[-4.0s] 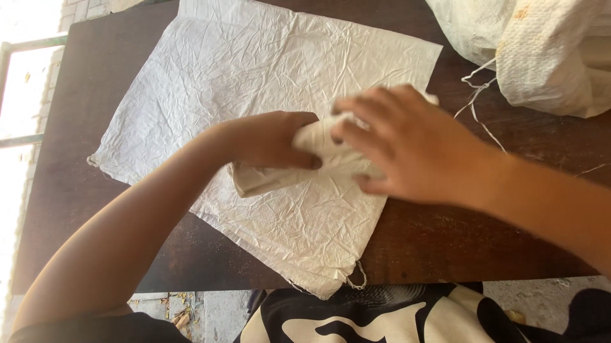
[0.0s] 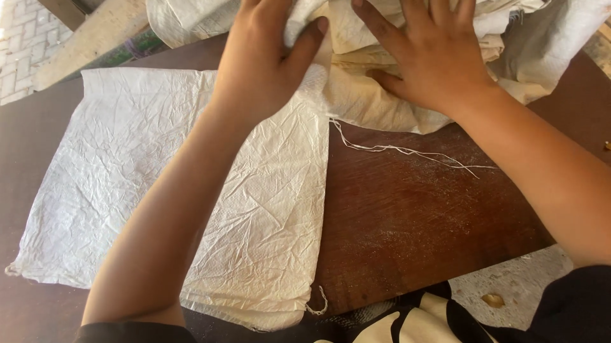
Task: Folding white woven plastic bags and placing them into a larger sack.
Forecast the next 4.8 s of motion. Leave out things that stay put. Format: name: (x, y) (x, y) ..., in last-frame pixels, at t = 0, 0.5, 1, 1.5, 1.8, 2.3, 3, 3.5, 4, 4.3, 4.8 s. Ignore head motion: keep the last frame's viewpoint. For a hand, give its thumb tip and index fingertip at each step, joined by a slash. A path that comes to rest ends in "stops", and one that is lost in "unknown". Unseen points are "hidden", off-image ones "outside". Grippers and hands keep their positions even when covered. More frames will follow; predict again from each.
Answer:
white woven plastic bag: (181, 181) (181, 181) (181, 181) (181, 181) (183, 190) (195, 194) (179, 207) (197, 204) (199, 193) (192, 207) (125, 177)
large white woven sack: (439, 67) (453, 74) (442, 66) (367, 92) stops
left hand: (320, 23)/outside (380, 31)/outside (307, 184)/(314, 138) (261, 309)/(266, 243) (261, 303)/(268, 265) (222, 281)/(207, 253) (180, 284)/(168, 250) (122, 318)/(99, 262) (134, 315)/(104, 263) (120, 283)/(106, 265) (49, 237)/(53, 225)

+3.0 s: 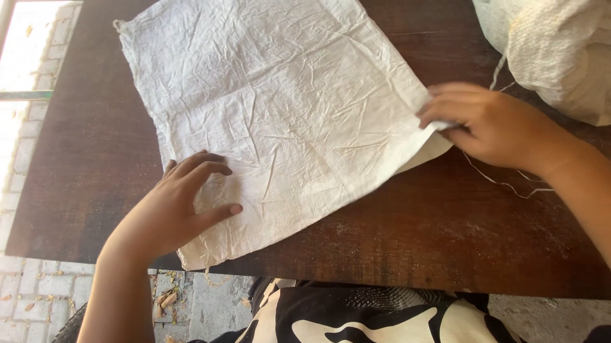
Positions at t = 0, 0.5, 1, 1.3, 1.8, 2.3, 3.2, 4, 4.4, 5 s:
white woven plastic bag: (277, 124) (285, 130) (293, 118) (285, 129) (220, 77) (259, 74) (279, 99) (289, 82) (287, 84) (334, 122)
left hand: (239, 208)/(229, 172) (172, 223)/(159, 163) (181, 225)/(165, 165) (176, 190)/(166, 168) (121, 120)/(124, 110) (144, 105)/(86, 71) (238, 135)/(212, 107) (259, 152)/(258, 102) (256, 155)/(260, 106) (281, 259)/(289, 219)
right hand: (441, 134)/(423, 123) (473, 59)/(459, 77) outside/(439, 8) outside/(433, 2) (415, 56)/(408, 31) (377, 69)/(400, 9) (352, 183)/(334, 171) (416, 57)/(420, 56) (400, 106)/(387, 99) (413, 243)/(403, 230)

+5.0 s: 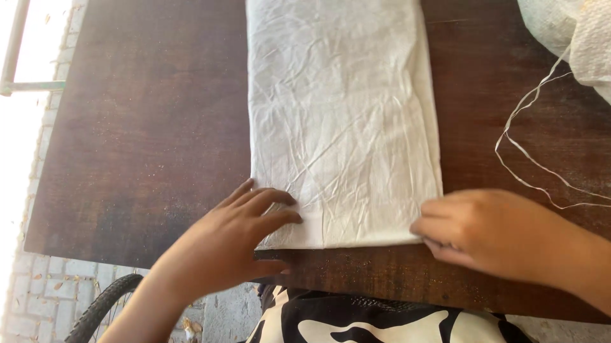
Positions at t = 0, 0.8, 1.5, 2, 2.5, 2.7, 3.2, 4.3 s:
white woven plastic bag: (344, 119) (357, 98) (361, 97) (364, 101) (364, 99) (366, 98) (380, 114) (383, 113)
left hand: (290, 258)/(299, 217) (287, 202)/(304, 179) (280, 156)/(291, 142) (278, 174)/(282, 159) (272, 183)/(279, 147) (265, 174)/(276, 141) (277, 178)/(281, 171) (305, 203)/(316, 168)
right hand: (430, 245)/(420, 231) (444, 187)/(425, 169) (442, 151)/(418, 147) (435, 185)/(416, 151) (440, 181)/(421, 148) (439, 175)/(419, 146) (471, 199)/(451, 168) (461, 190)/(447, 158)

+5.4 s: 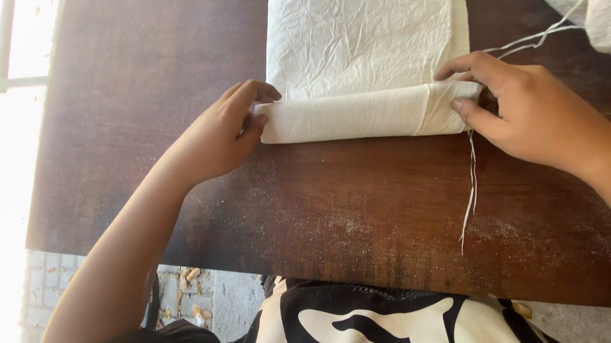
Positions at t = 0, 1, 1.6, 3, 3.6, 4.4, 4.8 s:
white woven plastic bag: (368, 76) (380, 93) (384, 96) (404, 97) (401, 98) (396, 106) (400, 104)
left hand: (264, 122)/(275, 102) (293, 181)/(304, 143) (290, 188)/(308, 150) (308, 140)/(319, 113) (291, 161)/(347, 136) (311, 117)/(329, 98) (312, 159)/(333, 108)
right hand: (456, 111)/(444, 85) (468, 178)/(452, 132) (454, 178)/(426, 137) (431, 187)/(397, 144) (481, 158)/(407, 149) (463, 161)/(433, 118) (468, 145)/(424, 125)

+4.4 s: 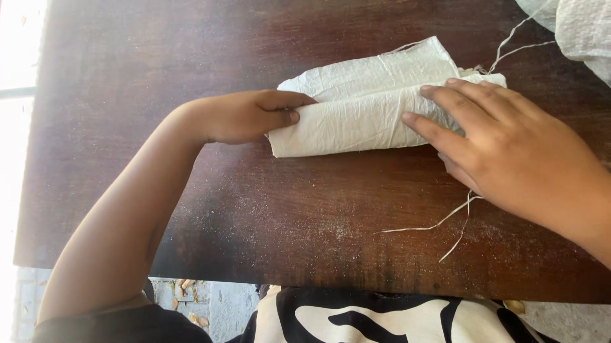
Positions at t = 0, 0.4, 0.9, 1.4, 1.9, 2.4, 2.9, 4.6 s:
white woven plastic bag: (377, 107) (382, 103) (383, 100) (374, 160) (367, 121) (383, 137) (338, 31) outside
large white woven sack: (576, 29) (576, 29) (576, 29) (576, 29) (576, 29) (576, 29) (576, 29) (515, 42)
left hand: (298, 119)/(316, 102) (300, 159)/(318, 110) (305, 154)/(322, 114) (294, 201)/(313, 162) (294, 100)/(296, 75) (322, 143)/(345, 92) (319, 95)/(325, 82) (395, 64)/(370, 56)
right hand: (442, 156)/(411, 117) (446, 142)/(404, 124) (441, 149)/(408, 123) (458, 187)/(403, 168) (415, 141)/(417, 99) (405, 135)/(400, 92) (365, 138)/(375, 2) outside

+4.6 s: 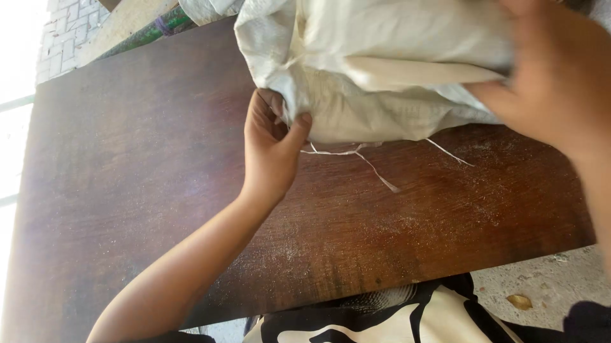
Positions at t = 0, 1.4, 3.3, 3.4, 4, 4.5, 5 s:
white woven plastic bag: (406, 43) (404, 71) (412, 78) (412, 78) (412, 78) (412, 78) hidden
large white woven sack: (401, 76) (416, 74) (436, 76) (435, 75) (428, 77) (416, 82) (396, 71)
folded white woven bag: hidden (431, 28) hidden hidden (382, 80) (389, 92) (386, 61)
left hand: (305, 109)/(285, 107) (298, 101)/(263, 83) (298, 66)/outside (294, 63)/outside (281, 94)/(262, 0) (328, 133)/(338, 106) (429, 123)/(439, 107)
right hand: (444, 75)/outside (370, 99)/(344, 58) unknown

